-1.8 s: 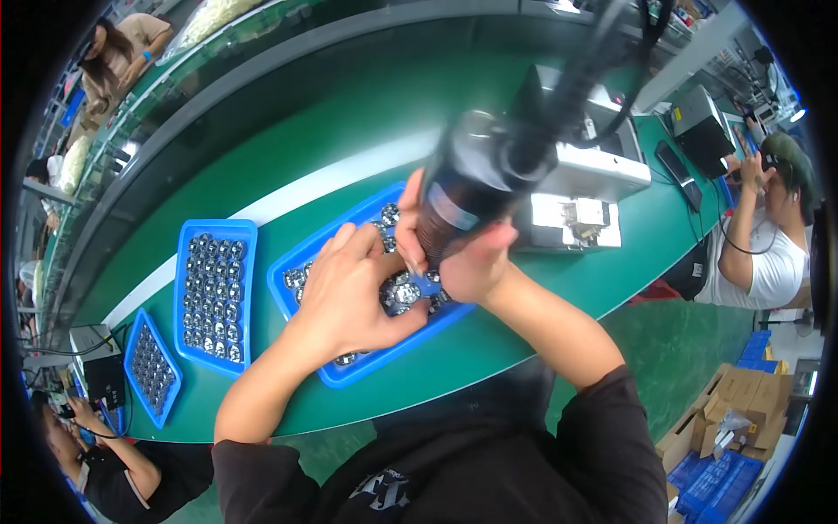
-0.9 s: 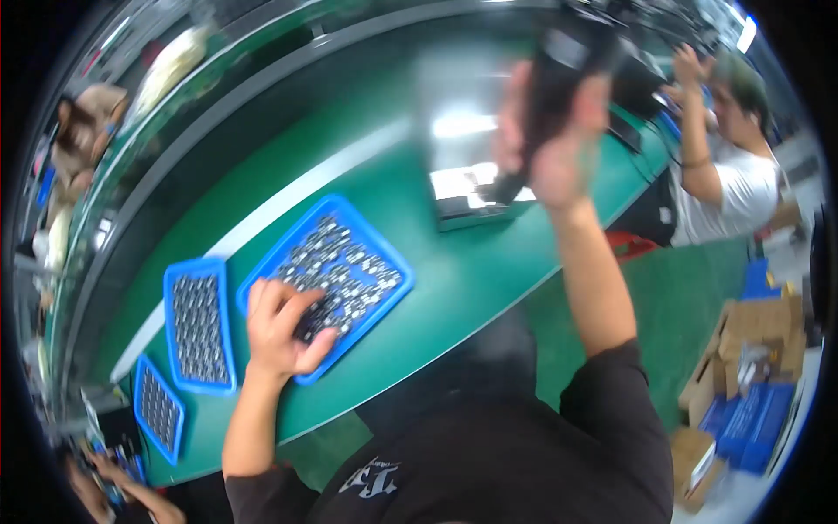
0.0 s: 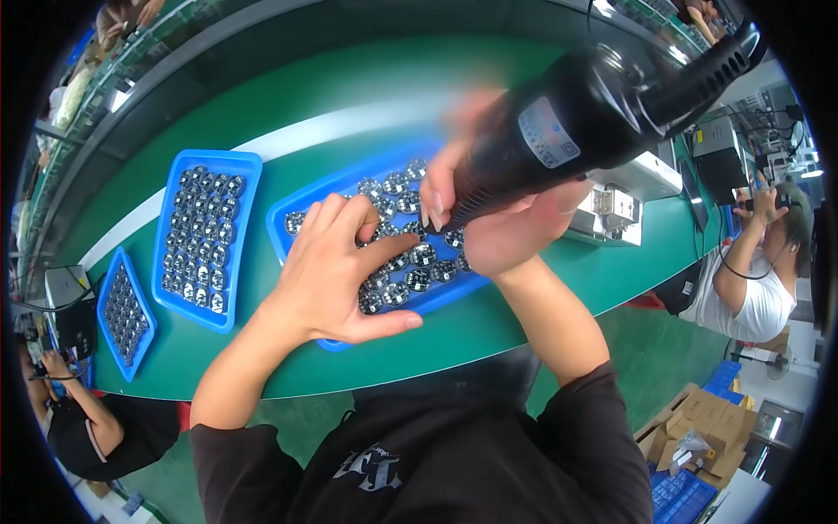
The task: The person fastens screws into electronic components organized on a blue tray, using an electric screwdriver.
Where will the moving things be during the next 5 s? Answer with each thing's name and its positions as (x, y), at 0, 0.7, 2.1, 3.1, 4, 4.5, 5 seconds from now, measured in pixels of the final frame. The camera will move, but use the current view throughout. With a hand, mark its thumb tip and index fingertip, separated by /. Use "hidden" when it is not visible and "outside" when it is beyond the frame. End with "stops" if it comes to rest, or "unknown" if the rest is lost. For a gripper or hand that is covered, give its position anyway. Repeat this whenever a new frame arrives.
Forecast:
black electric screwdriver: (543, 141) (518, 136) (728, 185) (548, 142) (519, 155) (765, 233) (733, 186)
left hand: (414, 323)/(405, 242) (417, 320)/(406, 239) (390, 314)/(375, 232) (412, 318)/(393, 231) (417, 312)/(390, 236) (419, 314)/(403, 235) (369, 303)/(343, 241)
right hand: (600, 194)/(446, 96) (580, 232)/(437, 123) (772, 220)/(695, 143) (639, 179)/(420, 119) (584, 243)/(409, 150) (788, 298)/(710, 120) (771, 217)/(699, 140)

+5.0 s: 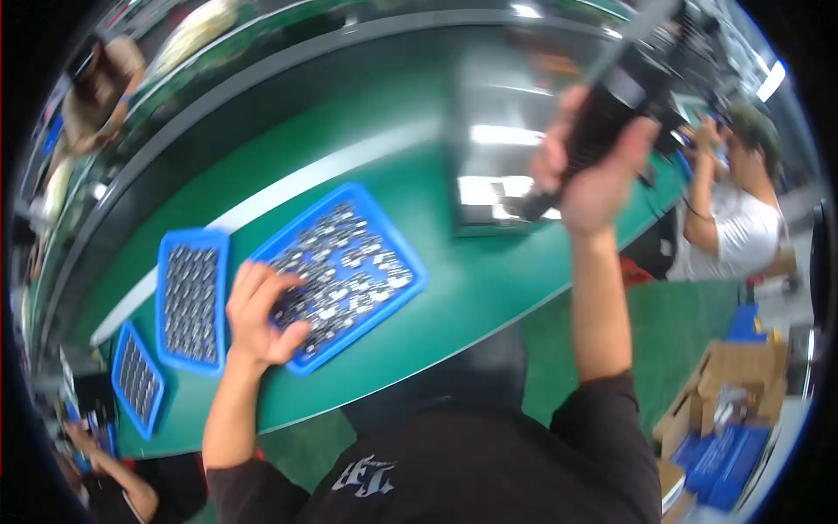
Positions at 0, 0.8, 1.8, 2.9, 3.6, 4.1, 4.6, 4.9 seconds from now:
black electric screwdriver: (605, 118) (313, 165) (443, 125) (355, 152) (335, 182) (330, 189) (312, 191) (585, 131)
left hand: (317, 326)/(294, 283) (348, 334)/(323, 277) (344, 340)/(323, 279) (349, 335)/(328, 275) (349, 339)/(325, 279) (349, 340)/(323, 280) (353, 339)/(327, 276) (346, 337)/(324, 275)
right hand: (660, 124)/(557, 95) (321, 179)/(280, 172) (524, 181)/(360, 125) (410, 174)/(290, 170) (347, 204)/(296, 188) (350, 212)/(295, 194) (340, 229)/(289, 202) (663, 167)/(499, 89)

